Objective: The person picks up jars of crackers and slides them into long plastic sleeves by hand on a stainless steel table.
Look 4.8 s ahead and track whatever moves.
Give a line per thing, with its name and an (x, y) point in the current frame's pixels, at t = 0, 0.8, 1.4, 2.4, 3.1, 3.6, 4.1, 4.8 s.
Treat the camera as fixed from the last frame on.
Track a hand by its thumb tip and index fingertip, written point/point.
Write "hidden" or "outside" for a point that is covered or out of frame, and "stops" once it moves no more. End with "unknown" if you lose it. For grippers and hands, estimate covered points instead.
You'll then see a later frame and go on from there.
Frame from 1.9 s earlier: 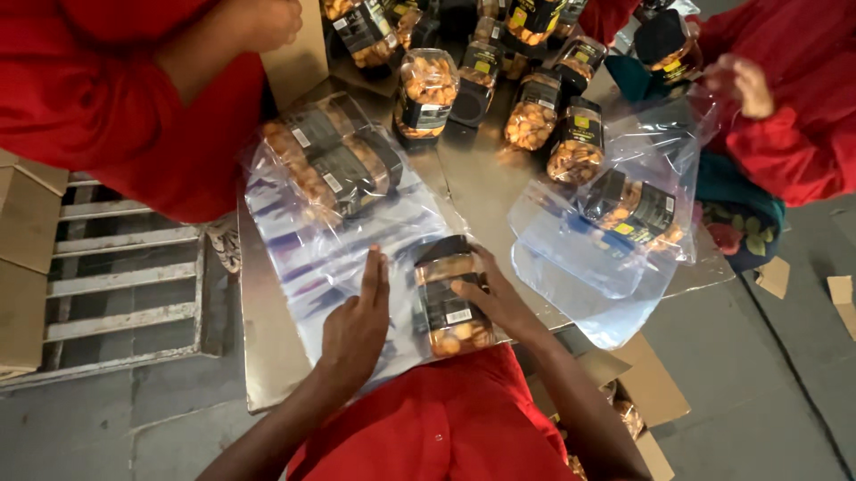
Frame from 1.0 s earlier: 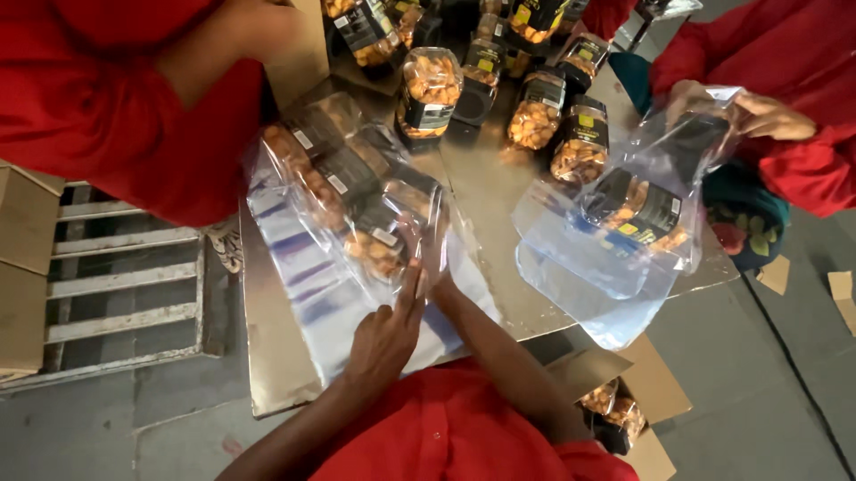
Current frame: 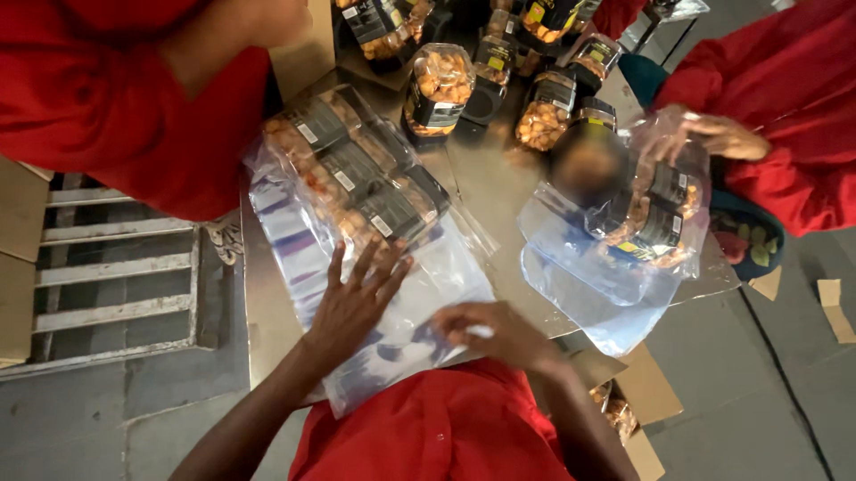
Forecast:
cracker jar with black lid: (395, 214) (395, 214) (406, 190) hidden hidden hidden hidden hidden
clear plastic sleeve filled with jars: (356, 174) (355, 180) (379, 155) (681, 49) (596, 72) (592, 87) stops
cracker jar with black lid: (590, 147) (581, 139) (488, 149) (488, 149) (488, 149) (482, 153) (503, 172) (547, 232)
left hand: (363, 302)/(403, 265) (384, 305)/(407, 265) (394, 261)/(406, 247) (375, 280)/(387, 265) (376, 281)/(385, 264) (376, 275)/(384, 259) (371, 276)/(380, 259) (507, 279)/(487, 203)
right hand: (455, 339)/(443, 323) (544, 119)/(555, 99) (424, 291)/(398, 218) (686, 70)/outside (571, 96)/(589, 60) (488, 141)/(495, 108) (497, 212)/(529, 151) (546, 272)/(542, 231)

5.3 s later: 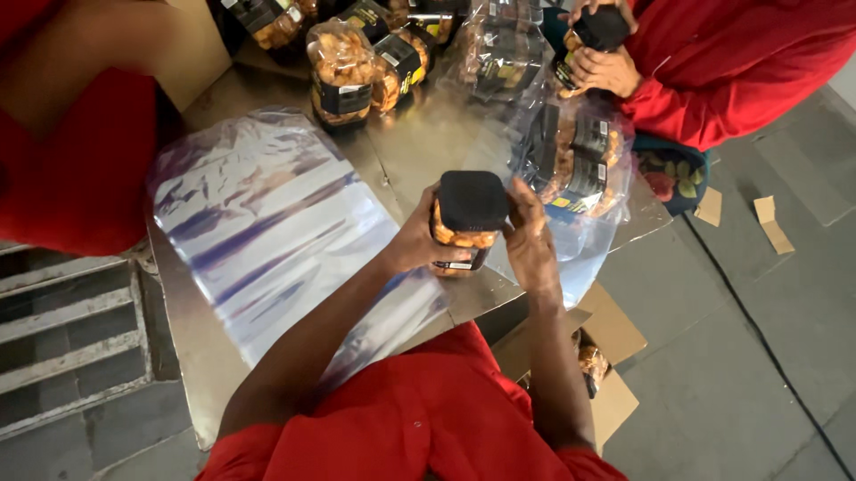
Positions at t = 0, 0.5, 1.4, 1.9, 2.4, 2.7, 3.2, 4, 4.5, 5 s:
right hand: (542, 220)/(518, 183) (462, 248)/(477, 189) (444, 237)/(486, 185) (462, 241)/(492, 195) (467, 244)/(480, 181) (459, 236)/(498, 190) (465, 238)/(485, 190) (473, 258)/(473, 191) (459, 253)/(483, 189) (550, 212)/(520, 175)

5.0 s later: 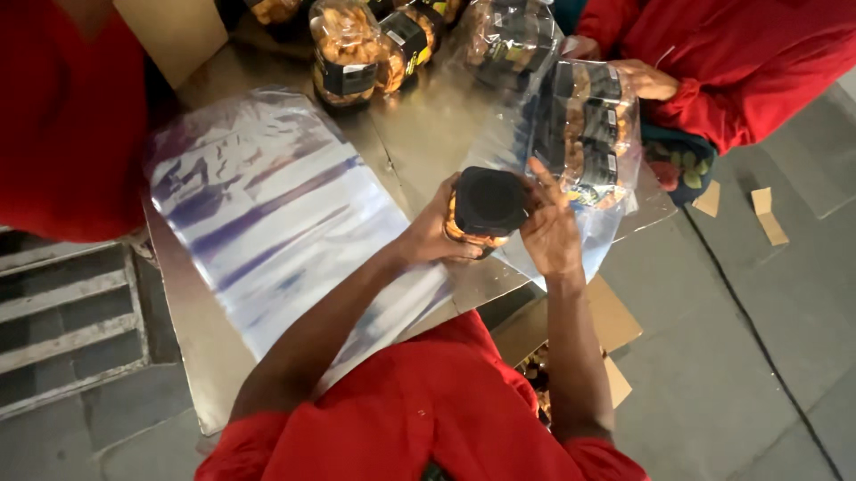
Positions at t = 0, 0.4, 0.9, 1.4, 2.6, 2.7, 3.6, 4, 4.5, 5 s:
cracker jar with black lid: (484, 211) (485, 210) (487, 208) (482, 208) (485, 221) (485, 221) (494, 204) (483, 202) (392, 219) (432, 215)
long clear plastic sleeve: (288, 227) (288, 227) (288, 227) (288, 227) (295, 233) (295, 238) (296, 204) (290, 218) (280, 228) (287, 226)
left hand: (478, 254)/(468, 173) (484, 251)/(463, 169) (486, 251)/(463, 172) (480, 254)/(460, 169) (357, 365)/(355, 336) (357, 361)/(353, 332) (344, 326)/(347, 318) (362, 305)/(347, 310) (372, 331)/(367, 321) (330, 331)/(337, 282)
right hand: (560, 202)/(529, 165) (467, 235)/(498, 183) (470, 235)/(499, 184) (543, 220)/(528, 191) (412, 329)/(421, 287) (409, 325)/(419, 284) (490, 239)/(542, 190) (465, 238)/(500, 190) (378, 257)/(405, 200) (424, 250)/(464, 180)

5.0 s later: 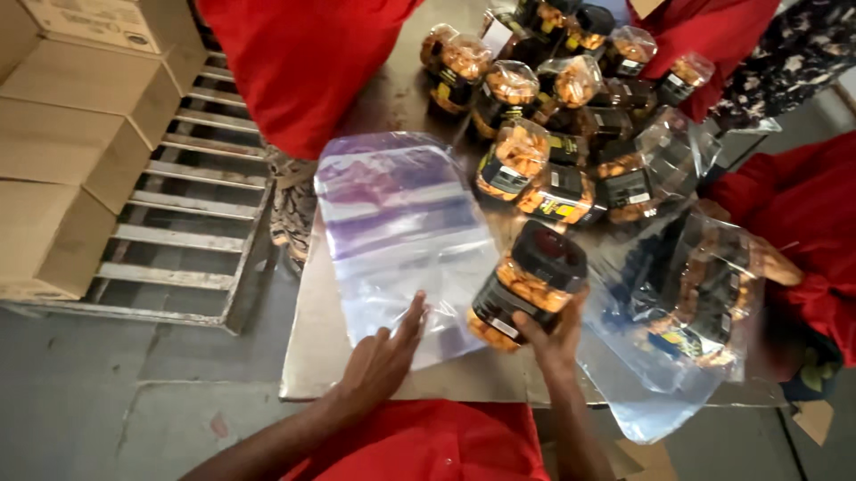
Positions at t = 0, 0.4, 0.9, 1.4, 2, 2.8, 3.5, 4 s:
cracker jar with black lid: (527, 287) (488, 372) (498, 340) (449, 294) (444, 244) (423, 216) (405, 159) (401, 169)
left hand: (394, 354)/(418, 312) (403, 343)/(436, 284) (404, 346)/(439, 285) (418, 339)/(451, 287) (421, 341)/(454, 305) (462, 364)/(497, 331) (452, 354)/(486, 320) (432, 356)/(458, 326)
right hand: (513, 312)/(569, 267) (491, 381)/(505, 309) (493, 340)/(526, 286) (462, 289)/(473, 259) (476, 246)/(455, 238) (436, 208)/(458, 185) (417, 184)/(423, 170) (409, 227)/(428, 193)

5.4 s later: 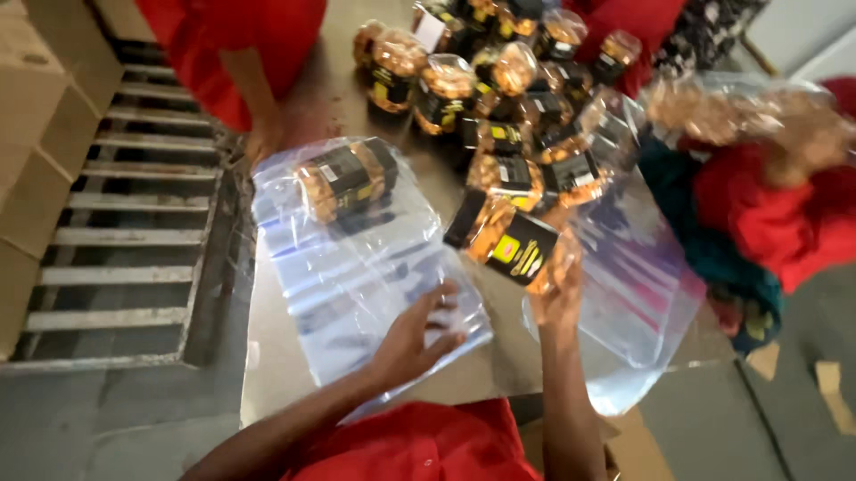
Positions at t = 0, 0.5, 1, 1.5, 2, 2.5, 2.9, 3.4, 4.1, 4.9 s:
cracker jar with black lid: (511, 243) (528, 290) (545, 305) (550, 302) (552, 304) (550, 303) (546, 292) (558, 290) (551, 286) (551, 287)
left hand: (455, 341)/(446, 290) (528, 296)/(522, 257) (532, 338)/(541, 257) (532, 344)/(540, 264) (548, 345)/(531, 268) (536, 345)/(535, 257) (541, 336)/(525, 251) (546, 323)/(532, 246) (542, 328)/(527, 243) (541, 329)/(530, 243)
right hand: (574, 263)/(565, 234) (504, 340)/(566, 324) (498, 331)/(576, 321) (546, 346)/(585, 280) (522, 319)/(555, 275) (545, 342)/(551, 274) (519, 320)/(566, 261) (522, 295)/(576, 269) (517, 298)/(569, 276) (516, 297)/(564, 273)

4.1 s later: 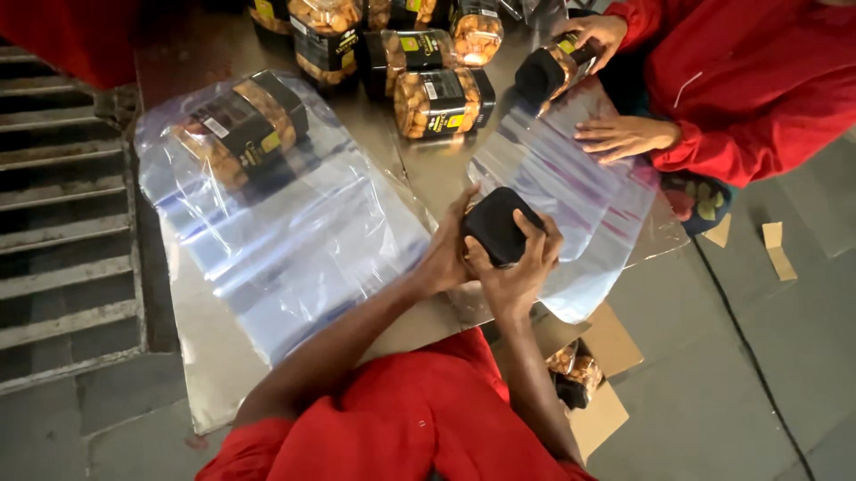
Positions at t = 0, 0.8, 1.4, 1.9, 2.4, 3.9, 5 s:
cracker jar with black lid: (502, 230) (501, 232) (493, 236) (498, 240) (503, 236) (489, 207) (488, 209)
left hand: (501, 272)/(471, 186) (499, 274)/(473, 186) (489, 278)/(487, 186) (496, 277)/(482, 194) (499, 274)/(489, 195) (458, 231)/(465, 167) (468, 257)/(458, 171)
right hand: (470, 248)/(519, 216) (468, 248)/(512, 214) (493, 278)/(505, 214) (468, 264)/(513, 220) (494, 273)/(513, 206) (518, 245)/(535, 209) (492, 257)/(513, 218)

